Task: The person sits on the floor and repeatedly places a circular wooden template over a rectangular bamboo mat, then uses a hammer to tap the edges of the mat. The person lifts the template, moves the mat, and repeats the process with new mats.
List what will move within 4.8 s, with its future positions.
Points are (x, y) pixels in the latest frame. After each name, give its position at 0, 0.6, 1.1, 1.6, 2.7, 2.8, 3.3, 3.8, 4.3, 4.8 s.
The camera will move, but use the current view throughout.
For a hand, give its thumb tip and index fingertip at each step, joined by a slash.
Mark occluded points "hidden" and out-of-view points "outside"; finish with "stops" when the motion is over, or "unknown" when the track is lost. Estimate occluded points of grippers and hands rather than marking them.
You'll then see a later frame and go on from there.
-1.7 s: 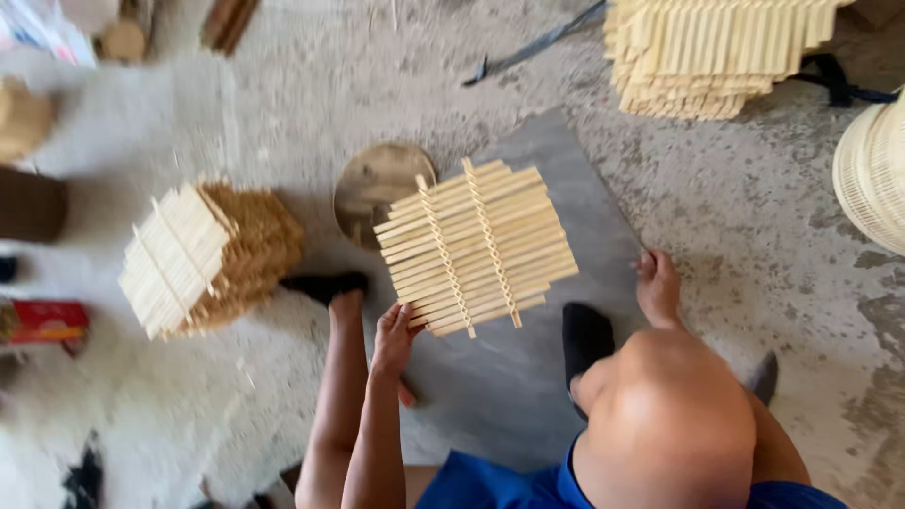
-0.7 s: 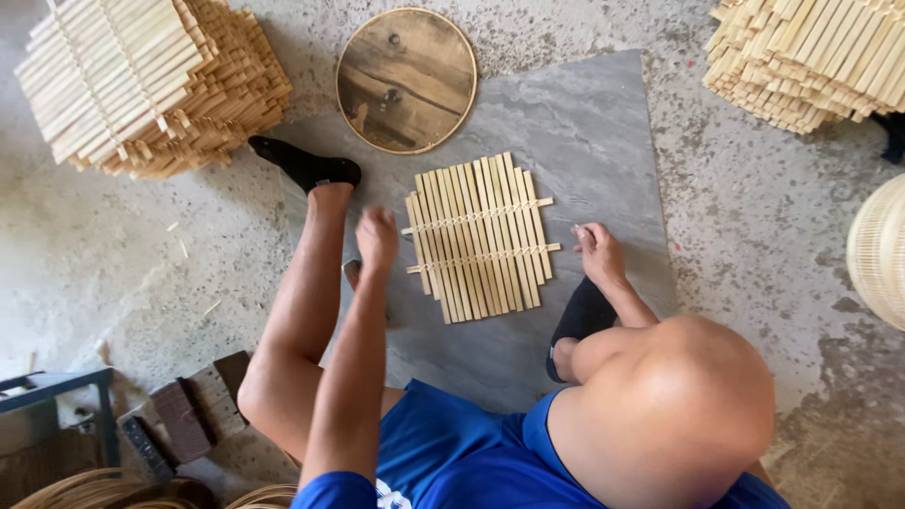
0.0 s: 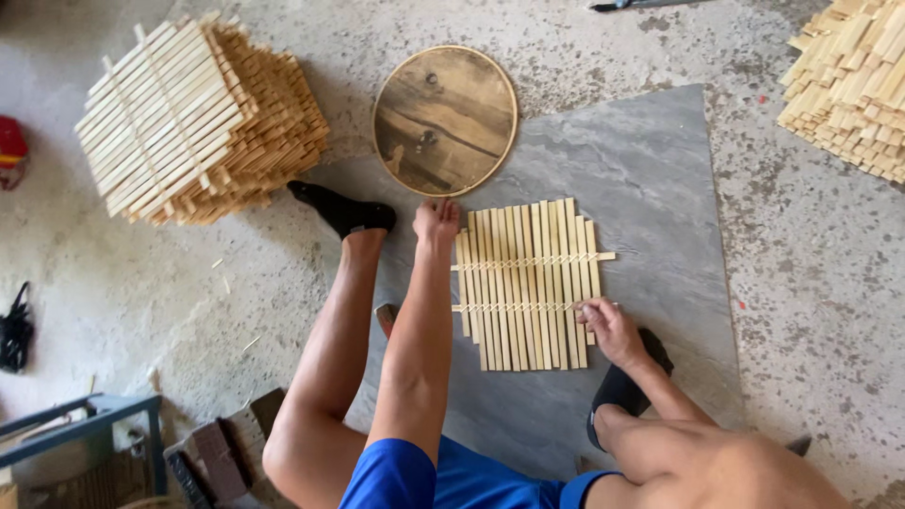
round wooden template: (445, 122) (506, 200) (556, 255) (563, 251) (546, 239) (539, 240) (512, 260) stops
short blue pencil: (580, 310) (596, 293) (609, 280) (615, 278) (618, 268) (620, 269) (629, 274) (647, 264) stops
left hand: (429, 192)/(432, 198) (431, 255)/(433, 256) (455, 288)/(459, 287) (455, 280)/(452, 278) (444, 274)/(445, 273) (444, 277)/(445, 276) (454, 293)/(454, 288) stops
right hand: (585, 307)/(578, 305) (619, 281)/(611, 278) (612, 280)/(613, 276) (624, 274)/(620, 272) (626, 267)/(617, 268) (620, 267)/(612, 269) (633, 274)/(627, 275) (650, 262)/(645, 263) stops

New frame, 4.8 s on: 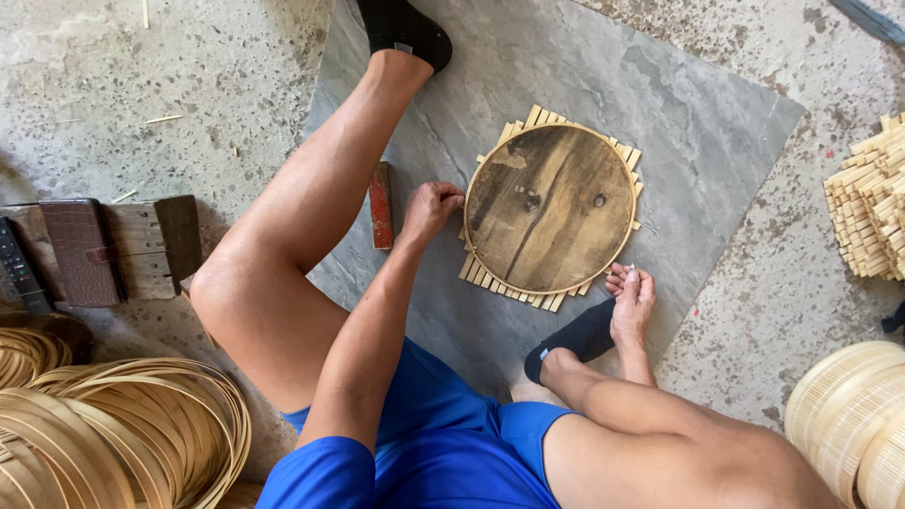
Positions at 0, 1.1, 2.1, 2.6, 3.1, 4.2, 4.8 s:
round wooden template: (550, 208) (550, 205) (566, 196) (573, 196) (559, 201) (559, 182) (559, 182)
left hand: (461, 198)/(461, 193) (463, 194)/(461, 191) (468, 175)/(463, 171) (471, 178)/(467, 174) (457, 183)/(455, 181) (490, 186)/(493, 166) (549, 218)/(579, 159)

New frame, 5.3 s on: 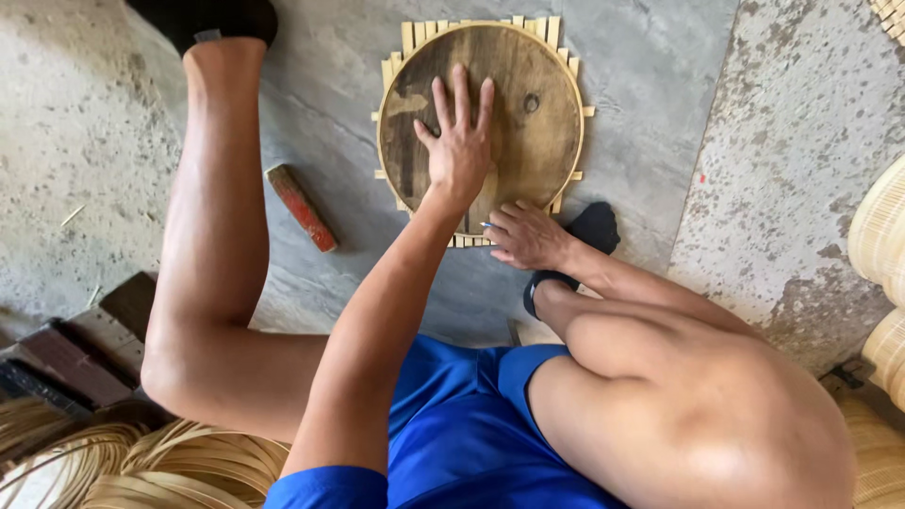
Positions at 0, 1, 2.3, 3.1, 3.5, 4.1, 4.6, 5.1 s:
short blue pencil: (488, 225) (485, 229) hidden hidden hidden hidden (593, 176) hidden
left hand: (486, 153)/(485, 84) (485, 165)/(481, 95) (485, 142)/(480, 93) (486, 143)/(484, 90) (488, 156)/(491, 98) (493, 162)/(498, 97) (503, 179)/(498, 96) (503, 149)/(507, 94)
right hand: (496, 251)/(495, 235) (485, 258)/(492, 242) (357, 113)/(358, 107) (395, 78)/(397, 71) (504, 36)/(506, 31) (600, 119)/(604, 115) (596, 177)/(599, 172) (526, 246)/(524, 237)

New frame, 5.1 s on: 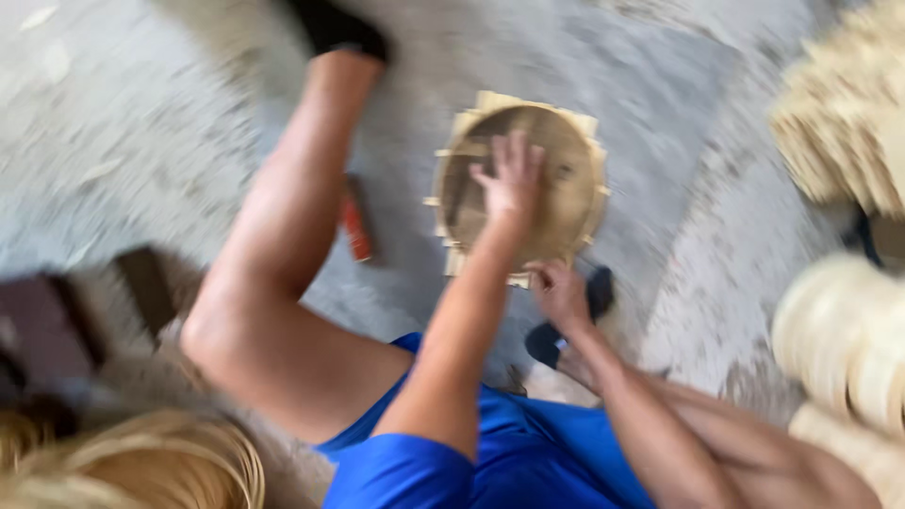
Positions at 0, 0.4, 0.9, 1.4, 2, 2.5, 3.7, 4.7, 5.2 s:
woven bamboo slat mat: (519, 188) (519, 188) (519, 188) (519, 188) (519, 188) (519, 188) (519, 188) (503, 168) outside
round wooden template: (520, 187) (520, 187) (520, 187) (520, 187) (520, 187) (520, 187) (515, 76) outside outside
short blue pencil: hidden hidden hidden hidden (500, 277) (561, 259) (632, 172) hidden hidden
left hand: (521, 187)/(537, 144) (524, 185)/(532, 142) (521, 187)/(534, 139) (522, 178)/(534, 136) (523, 178)/(537, 136) (501, 183)/(536, 131) (434, 34)/(435, 39) (408, 156)/(414, 159) outside
right hand: (533, 269)/(531, 261) (421, 227)/(420, 216) (428, 243)/(427, 235) (434, 252)/(430, 239) (506, 295)/(497, 283) (568, 269)/(560, 261) (645, 160)/(631, 164) (604, 199)/(590, 194) (599, 190)/(585, 186)

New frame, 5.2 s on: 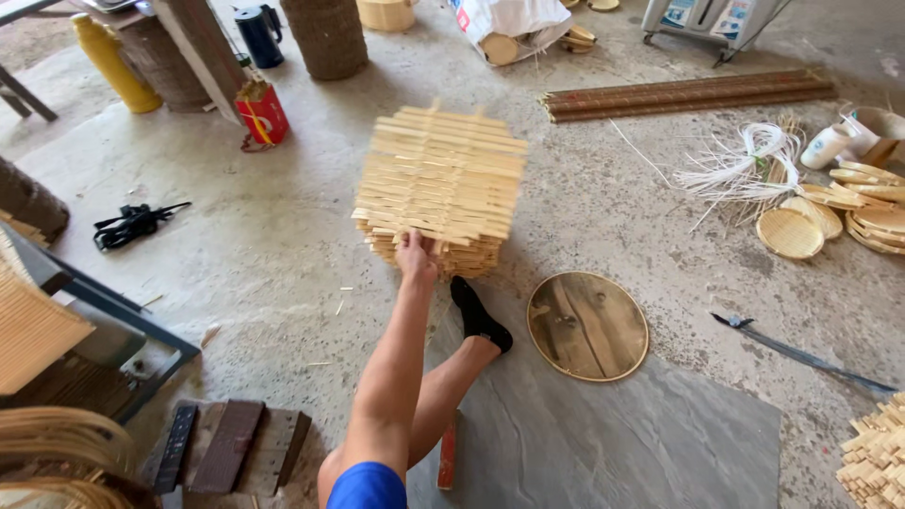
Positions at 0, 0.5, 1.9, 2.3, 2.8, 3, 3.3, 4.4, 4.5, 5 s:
woven bamboo slat mat: (443, 175) (424, 180) hidden (430, 156) stops
woven bamboo slat mat: hidden hidden outside (855, 392) (581, 478) (570, 474) (573, 472) (586, 454) (589, 457) (608, 441)
round wooden template: (588, 327) (588, 327) (588, 327) (588, 327) (588, 327) (588, 327) (588, 327) (588, 327) (588, 327) (628, 306)
left hand: (414, 229)/(415, 224) (407, 216)/(405, 215) outside (764, 385)/(788, 371) (493, 460)/(515, 466) (478, 459)/(482, 457) outside (521, 402)/(520, 395) (525, 381)/(526, 376) (573, 328)/(572, 330)
right hand: (701, 476)/(689, 470) (685, 499)/(674, 498) outside outside outside outside outside outside outside outside

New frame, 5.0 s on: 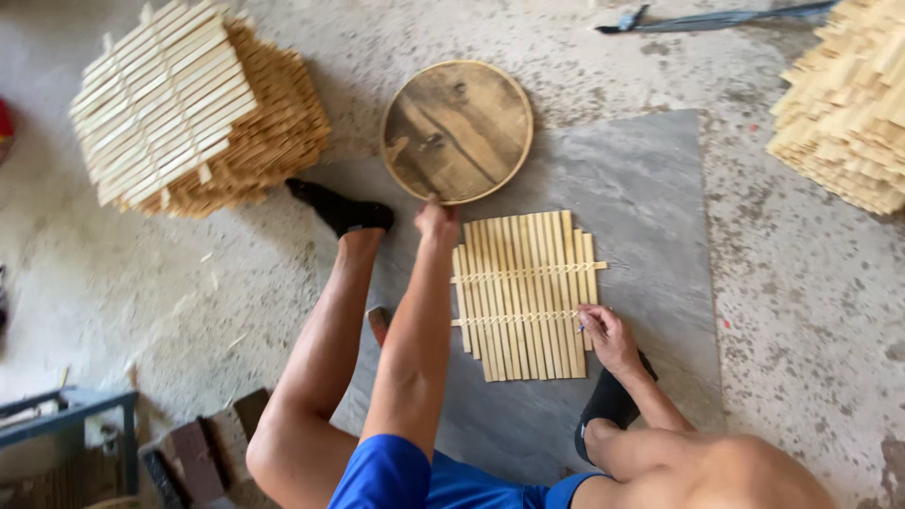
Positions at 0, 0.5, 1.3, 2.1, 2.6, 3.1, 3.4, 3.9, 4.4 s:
round wooden template: (457, 131) (518, 261) (559, 270) (551, 260) (552, 257) (554, 259) (548, 261) (510, 263) (507, 259)
short blue pencil: (583, 324) (605, 305) (611, 307) (620, 294) (620, 294) (621, 300) (619, 301) (616, 295) (633, 277)
left hand: (432, 191)/(434, 193) (434, 295)/(434, 294) (466, 310)/(464, 314) (438, 293)/(439, 293) (443, 293)/(443, 293) (446, 294)/(445, 292) (446, 297)/(445, 296) (447, 299)/(448, 300) (453, 293)/(454, 291)
right hand: (582, 317)/(579, 315) (611, 293)/(604, 290) (613, 297)/(611, 290) (628, 281)/(615, 288) (629, 280)/(619, 288) (629, 284)/(617, 291) (625, 288)/(615, 293) (623, 281)/(615, 287) (637, 264)/(633, 269)

